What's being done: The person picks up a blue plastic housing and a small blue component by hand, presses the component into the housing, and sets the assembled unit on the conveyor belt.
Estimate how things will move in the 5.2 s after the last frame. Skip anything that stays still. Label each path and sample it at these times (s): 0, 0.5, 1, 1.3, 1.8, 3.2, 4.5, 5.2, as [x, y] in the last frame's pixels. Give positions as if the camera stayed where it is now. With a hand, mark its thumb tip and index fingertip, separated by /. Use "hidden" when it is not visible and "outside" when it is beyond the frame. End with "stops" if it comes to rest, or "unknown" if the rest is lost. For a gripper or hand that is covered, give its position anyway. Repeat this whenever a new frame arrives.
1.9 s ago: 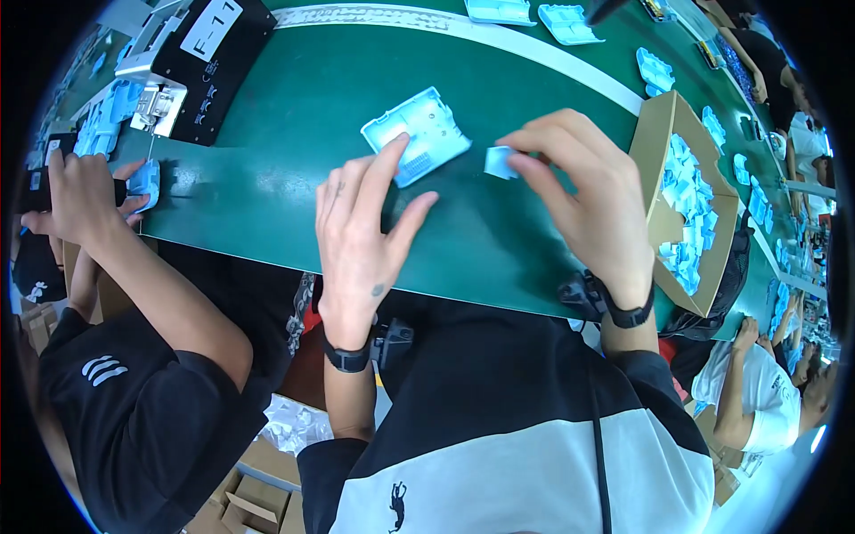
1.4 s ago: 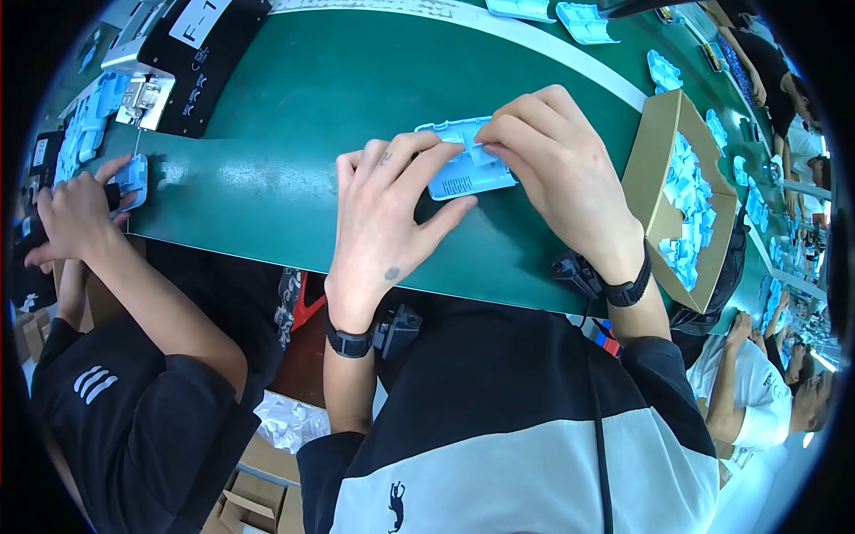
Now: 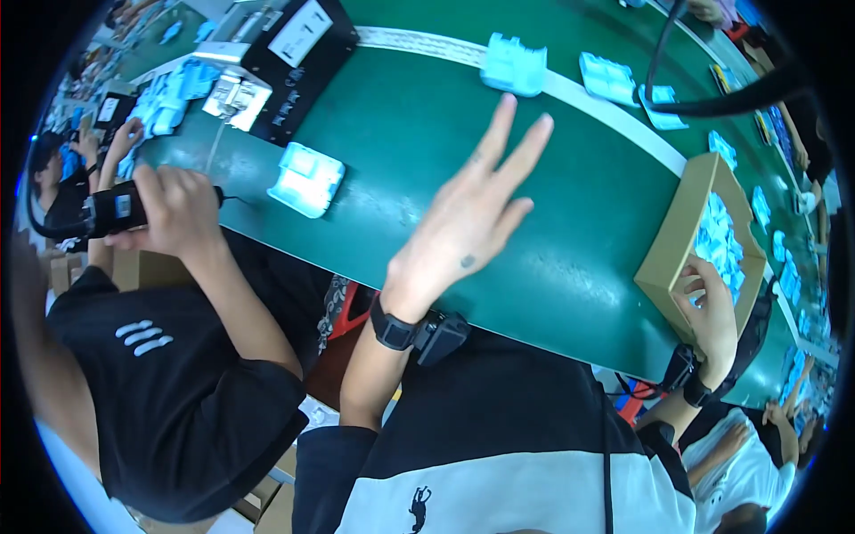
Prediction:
blue plastic housing: [514, 65] [659, 84] stops
blue plastic housing: [306, 179] [318, 177] [443, 209] [480, 224] [500, 229] [481, 232] [615, 33] [615, 33]
blue plastic housing: hidden hidden hidden hidden hidden hidden outside [500, 18]
small blue component: hidden hidden [689, 249] [690, 247] [526, 230] [509, 228] hidden hidden
left hand: [517, 198]/[523, 127] [334, 206]/[309, 166] [428, 245]/[427, 175] [471, 279]/[464, 208] [482, 265]/[492, 211] [487, 266]/[496, 216] [501, 93]/[497, 30] [478, 33]/[480, 22]
right hand: [680, 291]/[686, 267] [684, 267]/[688, 250] [691, 253]/[694, 251] [680, 258]/[685, 252] [544, 239]/[534, 218] [522, 231]/[524, 222] [660, 299]/[665, 274] [665, 296]/[677, 291]

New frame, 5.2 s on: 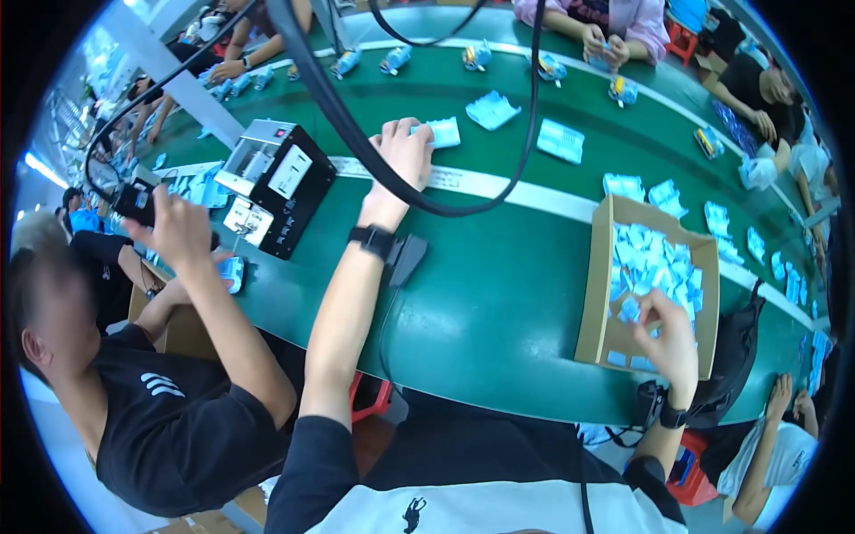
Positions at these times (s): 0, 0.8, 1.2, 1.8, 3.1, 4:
blue plastic housing: [436, 133] [425, 270] [425, 292] [407, 302] [399, 307] [448, 156]
blue plastic housing: [230, 274] [230, 274] [230, 274] [230, 274] [230, 274] [330, 284]
small blue component: [629, 308] [544, 281] [503, 278] [449, 299] hidden hidden
left hand: [425, 149]/[426, 139] [425, 324]/[421, 304] [430, 339]/[424, 285] [434, 337]/[423, 301] [422, 331]/[408, 296] [356, 308]/[340, 278]
right hand: [629, 333]/[639, 323] [554, 283]/[547, 275] [518, 281]/[504, 261] [468, 302]/[464, 295] [546, 288]/[540, 273] [643, 287]/[651, 272]

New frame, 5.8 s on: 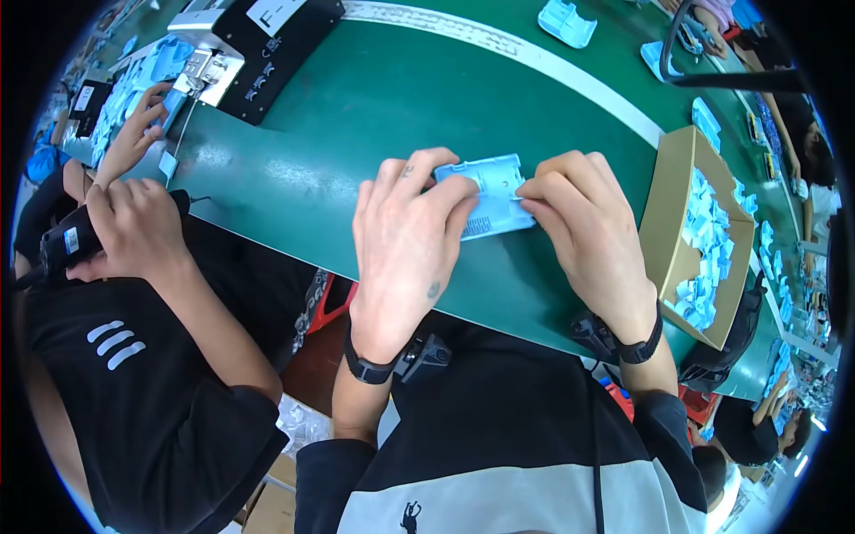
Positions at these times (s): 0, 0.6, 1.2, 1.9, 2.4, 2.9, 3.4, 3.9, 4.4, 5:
blue plastic housing: [484, 196] [489, 207] [492, 206] [505, 168] outside stops
blue plastic housing: hidden hidden outside outside outside outside [460, 113] [489, 154] [491, 161] [494, 165]
small blue component: hidden hidden hidden hidden hidden hidden [666, 238] [549, 188] [506, 162] [509, 171]
left hand: [465, 204]/[462, 193] [470, 210]/[467, 200] [488, 236]/[488, 190] [516, 212]/[519, 160] [426, 21]/outside outside [463, 157]/[460, 136] [489, 196]/[478, 151] [494, 199]/[483, 151] [496, 207]/[486, 163]
right hand: [529, 208]/[529, 195] [517, 208]/[518, 200] [625, 255]/[626, 224] [661, 244]/[657, 217] [662, 227]/[661, 217] [666, 234]/[669, 222] [671, 244]/[680, 241] [571, 181]/[576, 171] [520, 157]/[517, 143] [519, 175]/[513, 160]

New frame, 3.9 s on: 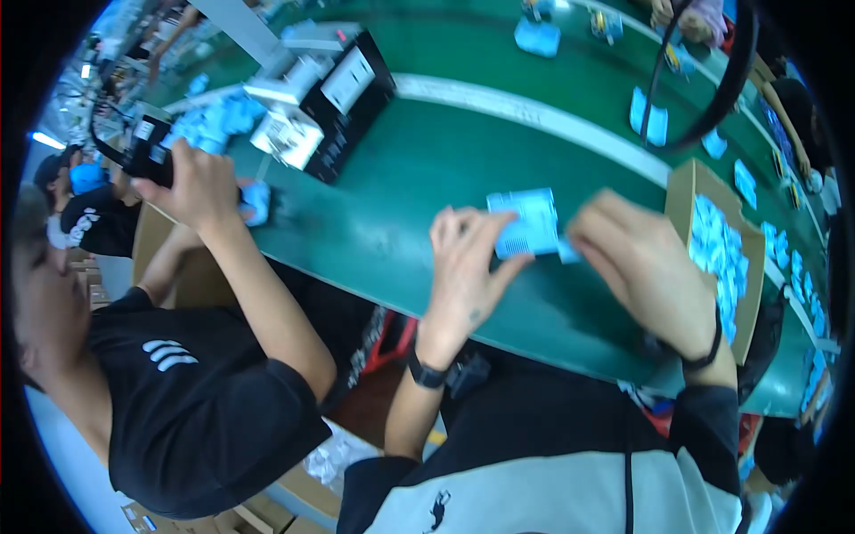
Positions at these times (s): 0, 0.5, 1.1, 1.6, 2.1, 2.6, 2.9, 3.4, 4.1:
small blue component: [569, 250] [538, 228] [542, 235] [536, 231] [535, 233] [534, 228] [534, 226] [535, 230] hidden
right hand: [586, 243]/[590, 234] [550, 223]/[547, 211] [550, 238]/[544, 226] [543, 232]/[545, 225] [541, 235]/[539, 228] [542, 226]/[543, 217] [542, 223]/[544, 215] [538, 226]/[541, 217] [588, 105]/[586, 102]

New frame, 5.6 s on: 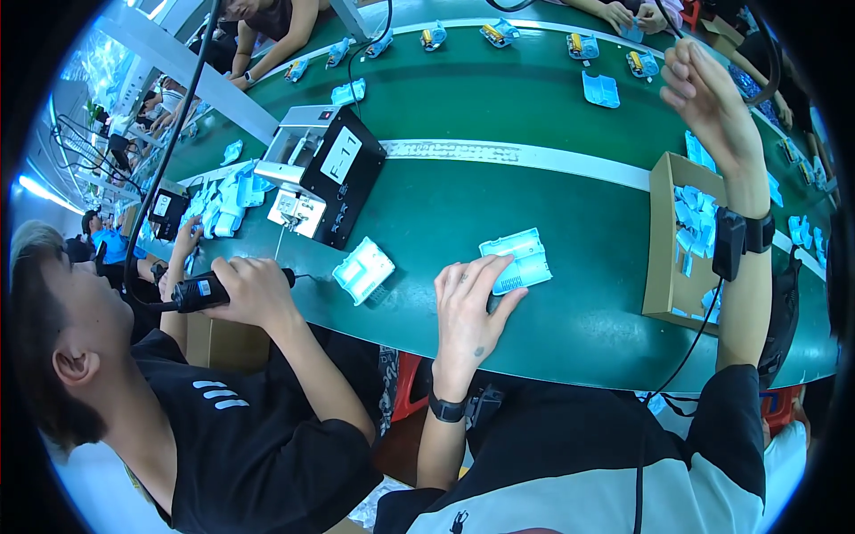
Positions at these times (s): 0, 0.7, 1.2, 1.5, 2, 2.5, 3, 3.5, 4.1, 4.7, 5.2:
blue plastic housing: [516, 262] [526, 178] [507, 129] [568, 143] stops
blue plastic housing: [349, 92] [349, 92] [349, 92] [349, 92] [349, 92] [349, 92] [349, 92] [349, 92] [410, 81] [473, 118] [496, 219]
left hand: [520, 292]/[507, 258] [515, 229]/[508, 187] [481, 174]/[477, 137] [469, 156]/[466, 127] [401, 127]/[394, 104] [394, 128]/[386, 113] [393, 127]/[385, 113] [385, 126]/[376, 97] [396, 109]/[398, 105] [465, 143]/[467, 132] [501, 256]/[503, 243]
right hand: [694, 52]/[687, 70] [698, 79]/[691, 99] [713, 31]/[702, 44] [716, 57]/[704, 70] [704, 21]/[684, 26] [694, 22]/[675, 25] [690, 33]/[667, 33] [681, 48]/[661, 50] [685, 314]/[694, 295] [697, 268]/[697, 248] [693, 234]/[696, 225]

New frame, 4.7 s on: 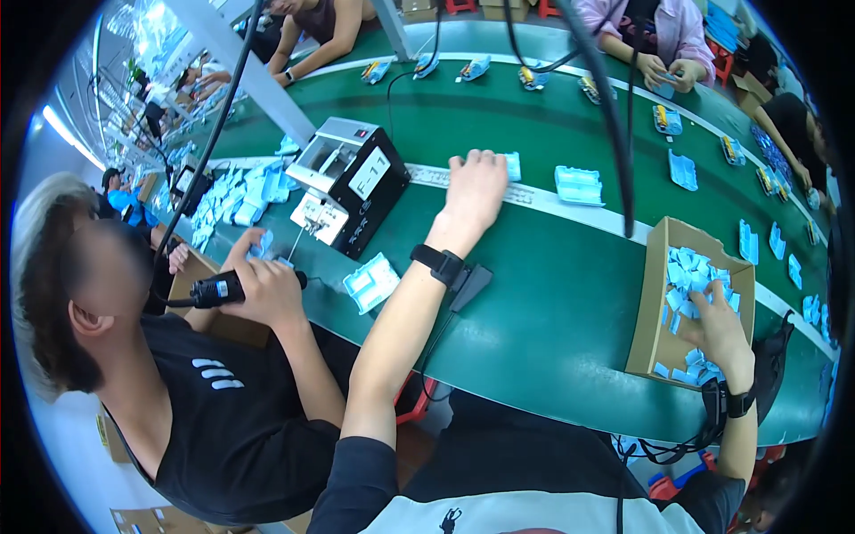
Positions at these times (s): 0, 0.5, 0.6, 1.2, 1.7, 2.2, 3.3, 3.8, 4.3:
blue plastic housing: [498, 167] [504, 263] [508, 267] [510, 277] [506, 281] [507, 282] [543, 170] [557, 168] [570, 165]
small blue component: hidden [685, 292] [663, 285] [567, 269] [526, 273] [516, 269] hidden hidden hidden
left hand: [488, 180]/[491, 170] [505, 295]/[509, 282] [508, 301]/[510, 288] [496, 303]/[496, 292] [502, 306]/[497, 281] [504, 306]/[497, 281] [501, 299]/[492, 264] [615, 303]/[617, 288] [549, 349]/[552, 302]
right hand: [691, 328]/[695, 309] [691, 296]/[696, 288] [673, 287]/[675, 279] [568, 261]/[569, 253] [525, 267]/[528, 258] [524, 270]/[524, 262] [552, 165]/[555, 156] [511, 176]/[512, 169] [644, 233]/[650, 236]

